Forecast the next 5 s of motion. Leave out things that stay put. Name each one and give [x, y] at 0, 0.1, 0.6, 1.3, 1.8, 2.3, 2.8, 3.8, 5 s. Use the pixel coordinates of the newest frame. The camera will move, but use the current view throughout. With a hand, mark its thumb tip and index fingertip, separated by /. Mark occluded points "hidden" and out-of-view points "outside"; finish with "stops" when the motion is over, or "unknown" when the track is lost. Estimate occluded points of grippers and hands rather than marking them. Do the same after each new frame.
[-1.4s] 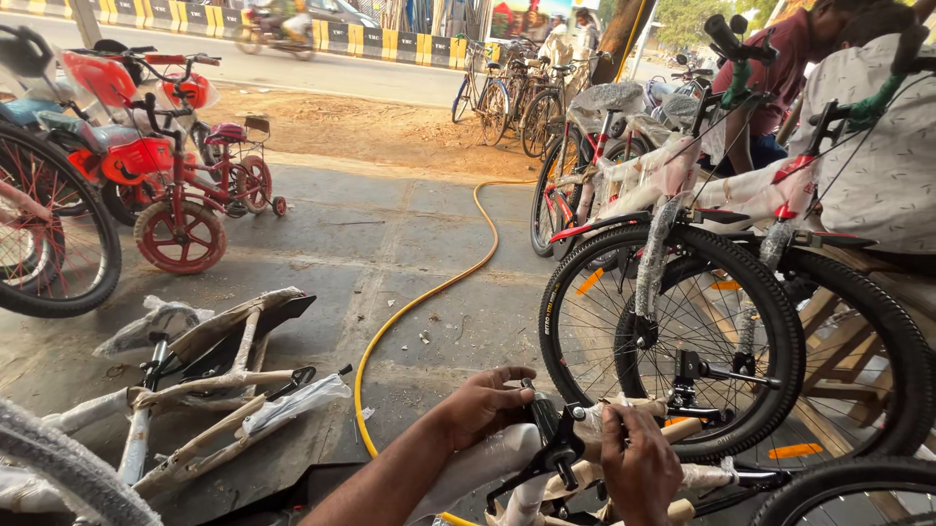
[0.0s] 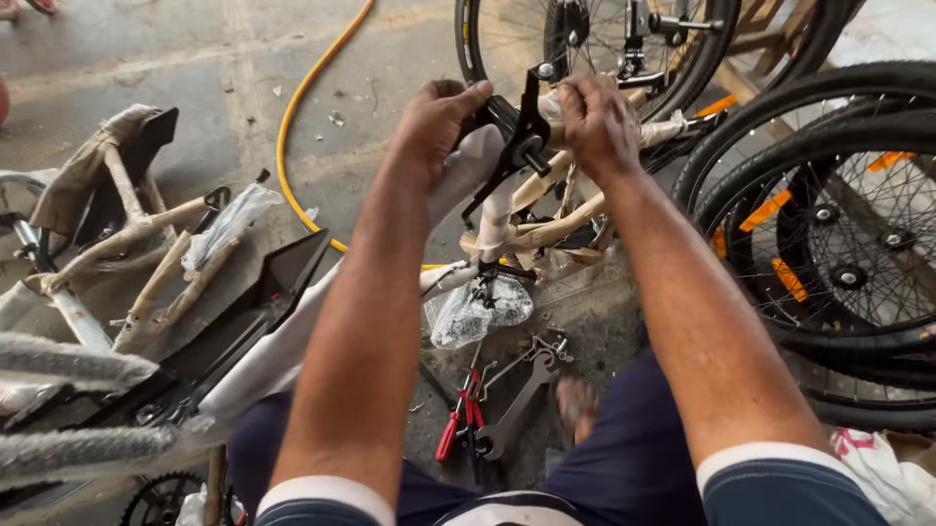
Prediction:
silver threaded bottom bracket cup: hidden hidden [454, 128] [459, 163] [455, 148] [456, 156] [453, 156] [452, 158] [452, 166]
left hand: [497, 73]/[480, 83] [490, 81]/[470, 83] [453, 161]/[423, 139] [415, 183]/[358, 166] [405, 150]/[340, 151] [405, 152]/[344, 157] [406, 156]/[347, 161] stops
right hand: [556, 76]/[555, 81] [555, 84]/[555, 84] [456, 102]/[438, 115] [474, 148]/[445, 171] [467, 133]/[446, 162] [459, 147]/[451, 179] [461, 137]/[446, 172] [450, 141]/[447, 178] [448, 154]/[445, 183]

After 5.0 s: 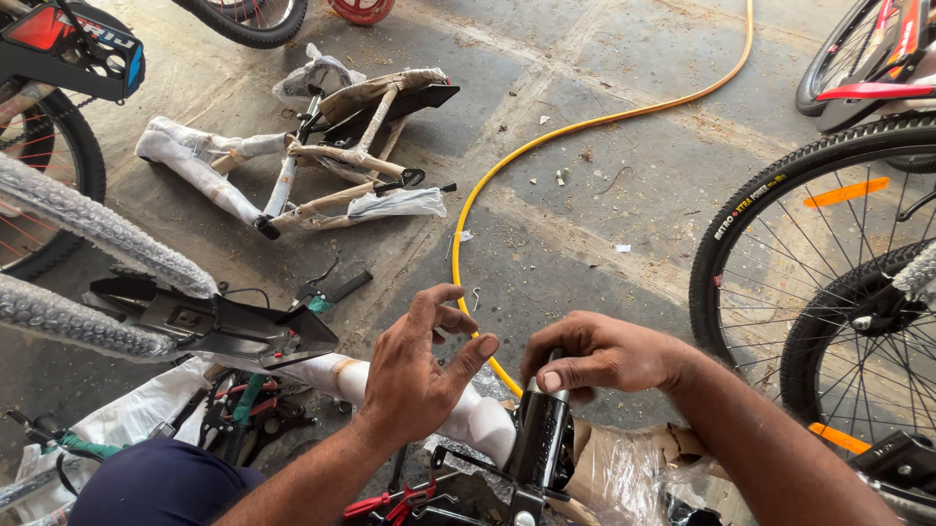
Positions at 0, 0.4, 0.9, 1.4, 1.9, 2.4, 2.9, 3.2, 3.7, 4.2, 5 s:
right hand: [544, 379]/[530, 387] [561, 388]/[527, 382] [567, 394]/[531, 381] [548, 380]/[538, 396] [570, 396]/[543, 387] [575, 400]/[536, 379] [531, 373]/[551, 387] [548, 378]/[540, 392] [540, 381]/[530, 394] [564, 383]/[534, 390] [555, 382]/[542, 393]

